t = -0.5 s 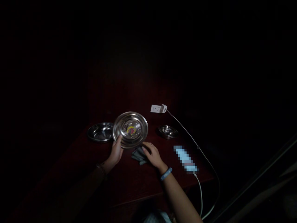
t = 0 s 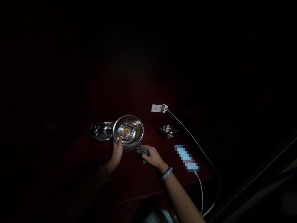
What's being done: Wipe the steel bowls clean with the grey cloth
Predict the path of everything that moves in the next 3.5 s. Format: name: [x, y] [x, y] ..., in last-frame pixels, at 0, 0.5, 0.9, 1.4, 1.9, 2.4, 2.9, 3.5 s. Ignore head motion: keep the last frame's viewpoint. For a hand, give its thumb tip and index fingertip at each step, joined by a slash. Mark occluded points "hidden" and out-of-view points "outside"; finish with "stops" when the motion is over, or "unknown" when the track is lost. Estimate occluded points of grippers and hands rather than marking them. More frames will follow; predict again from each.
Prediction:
steel bowl with a sticker: [134, 133] [136, 137] [137, 139] [138, 140] [139, 141] [139, 141] [142, 143] [142, 143]
grey cloth: [143, 152] [152, 141] [143, 140] [136, 148] [133, 151] [145, 145] [145, 139] [135, 153]
right hand: [141, 154]/[137, 147] [156, 137]/[153, 131] [149, 143]/[147, 135] [142, 153]/[137, 147] [135, 159]/[131, 150] [143, 148]/[143, 149] [140, 149]/[142, 137] [137, 157]/[134, 152]

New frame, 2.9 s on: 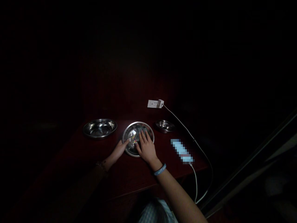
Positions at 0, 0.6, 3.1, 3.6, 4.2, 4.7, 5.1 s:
grey cloth: [141, 134] [131, 148] [137, 144] [137, 143] [136, 142] [131, 149] [131, 149]
left hand: [130, 137]/[131, 136] [128, 133]/[130, 135] [131, 137]/[131, 136] [131, 138]/[130, 133] [124, 134]/[126, 133] stops
right hand: [136, 144]/[138, 132] [134, 152]/[130, 147] [142, 146]/[136, 141] [139, 144]/[136, 140] [136, 147]/[135, 140] [132, 155]/[129, 146] [132, 153]/[131, 150]

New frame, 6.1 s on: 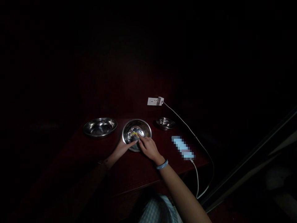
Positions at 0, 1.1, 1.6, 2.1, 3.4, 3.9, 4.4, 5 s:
grey cloth: [136, 144] [139, 140] [141, 139] [145, 136] [157, 157] [157, 156] [154, 158] [154, 159]
left hand: [136, 140]/[132, 131] [134, 139]/[131, 131] [129, 135]/[128, 131] [127, 135]/[124, 130] [127, 136]/[126, 133] [134, 142]/[133, 130] [144, 175]/[145, 169] [146, 163]/[147, 163]
right hand: [139, 141]/[137, 133] [147, 136]/[144, 129] [152, 134]/[149, 128] [155, 133]/[153, 128] [170, 154]/[165, 148] [150, 172]/[153, 161] [159, 180]/[153, 176] [159, 172]/[159, 174]

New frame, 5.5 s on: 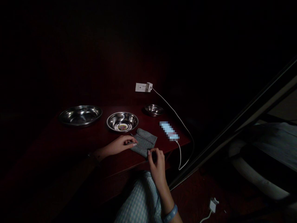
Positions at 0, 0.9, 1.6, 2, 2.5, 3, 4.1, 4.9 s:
left hand: [135, 144]/[137, 143] [133, 156]/[137, 154] [133, 153]/[139, 154] [135, 150]/[137, 150] [137, 143]/[135, 147] [138, 142]/[135, 146] [137, 146]/[139, 143] [137, 143]/[136, 145]
right hand: [150, 152]/[149, 153] [141, 166]/[144, 153] [146, 162]/[141, 153] [147, 154]/[143, 156] [149, 148]/[147, 154] [149, 150]/[147, 149] [147, 153]/[147, 146] [149, 150]/[147, 144]

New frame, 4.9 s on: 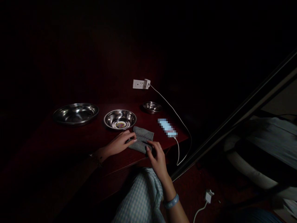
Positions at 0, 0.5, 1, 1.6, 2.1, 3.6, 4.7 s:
left hand: [136, 141]/[135, 142] [136, 140]/[136, 141] [135, 145]/[143, 144] [137, 146]/[144, 144] [136, 142]/[137, 139] [135, 142]/[135, 144] [135, 142]/[135, 144]
right hand: [148, 148]/[146, 142] [147, 151]/[143, 146] [147, 152]/[143, 144] [147, 141]/[145, 140] [144, 145]/[143, 142] [146, 144]/[145, 144] [146, 144]/[147, 145]

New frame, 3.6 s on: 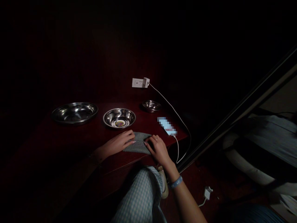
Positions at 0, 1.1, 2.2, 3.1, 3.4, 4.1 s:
left hand: [134, 141]/[135, 142] [134, 141]/[135, 143] [134, 141]/[137, 140] [135, 143]/[141, 139] [131, 132]/[139, 132] [133, 134]/[138, 132]
right hand: [145, 142]/[145, 143] [146, 142]/[147, 144] [143, 157]/[141, 147] [147, 151]/[142, 144] [147, 136]/[144, 132] [148, 132]/[146, 132]

